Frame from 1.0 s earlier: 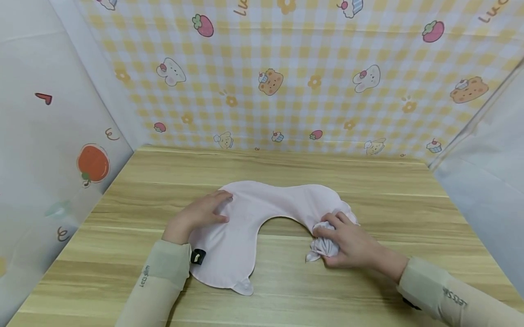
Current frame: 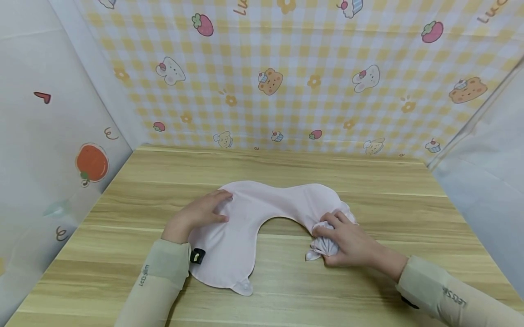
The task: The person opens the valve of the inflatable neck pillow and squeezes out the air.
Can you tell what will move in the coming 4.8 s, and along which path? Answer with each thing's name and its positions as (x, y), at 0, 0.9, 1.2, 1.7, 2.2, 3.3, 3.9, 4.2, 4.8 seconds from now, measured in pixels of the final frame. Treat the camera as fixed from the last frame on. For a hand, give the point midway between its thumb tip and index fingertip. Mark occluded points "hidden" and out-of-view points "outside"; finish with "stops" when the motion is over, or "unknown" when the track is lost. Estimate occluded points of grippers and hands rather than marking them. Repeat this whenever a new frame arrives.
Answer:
right hand: (316, 249) (316, 250) (324, 255) (327, 217) (307, 211) (300, 215) (303, 217) stops

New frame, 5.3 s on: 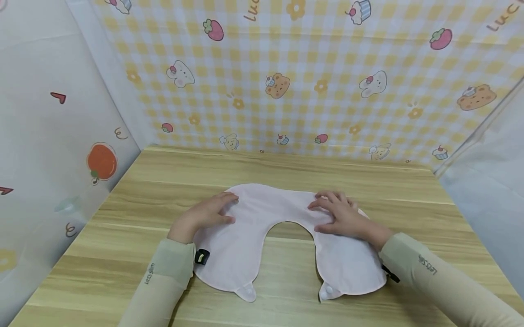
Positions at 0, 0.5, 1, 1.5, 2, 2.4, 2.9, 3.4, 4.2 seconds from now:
right hand: (309, 220) (305, 222) (305, 224) (306, 224) (306, 223) (307, 223) (324, 224) (327, 215) (341, 235)

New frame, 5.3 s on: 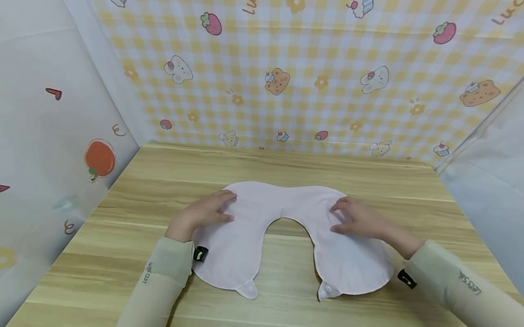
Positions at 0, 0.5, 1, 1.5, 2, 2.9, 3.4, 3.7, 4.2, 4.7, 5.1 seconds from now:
right hand: (328, 222) (332, 233) (324, 231) (316, 228) (316, 223) (320, 215) (334, 227) (325, 226) (313, 222) (302, 218) (299, 214)

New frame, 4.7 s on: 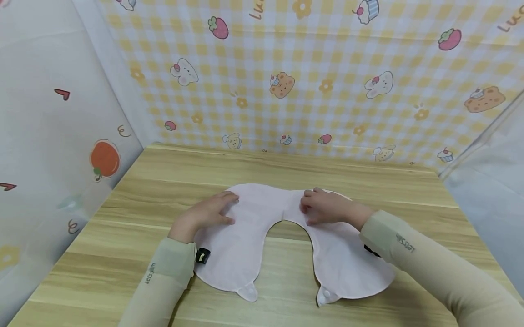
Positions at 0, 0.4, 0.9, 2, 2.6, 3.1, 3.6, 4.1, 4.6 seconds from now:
right hand: (305, 221) (302, 217) (337, 211) (303, 205) (290, 205) (282, 207) (275, 205) (270, 205) (263, 205)

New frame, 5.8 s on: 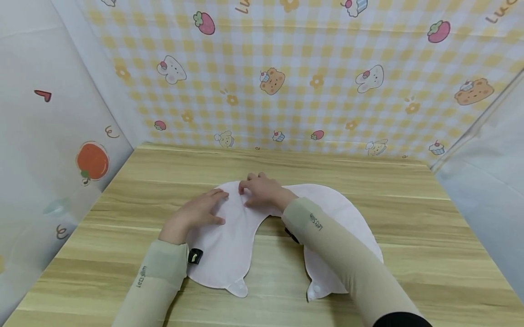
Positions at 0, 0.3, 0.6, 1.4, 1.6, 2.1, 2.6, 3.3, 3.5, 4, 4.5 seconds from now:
right hand: (239, 200) (235, 201) (232, 202) (232, 200) (233, 204) (230, 211) (246, 202) (234, 206) (239, 205) (266, 198) (271, 195)

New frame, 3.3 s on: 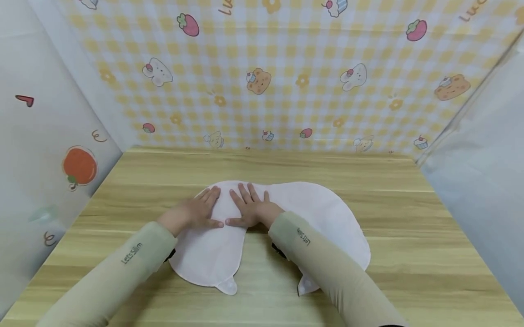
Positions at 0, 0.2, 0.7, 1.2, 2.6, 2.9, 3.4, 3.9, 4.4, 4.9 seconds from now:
left hand: (217, 207) (217, 209) (214, 209) (246, 196) (249, 200) (243, 199) (234, 205) (229, 209) (214, 207) (206, 208)
right hand: (224, 206) (230, 204) (256, 197) (261, 194) (280, 198) (298, 201) (306, 207) (313, 215) (330, 223) (322, 224)

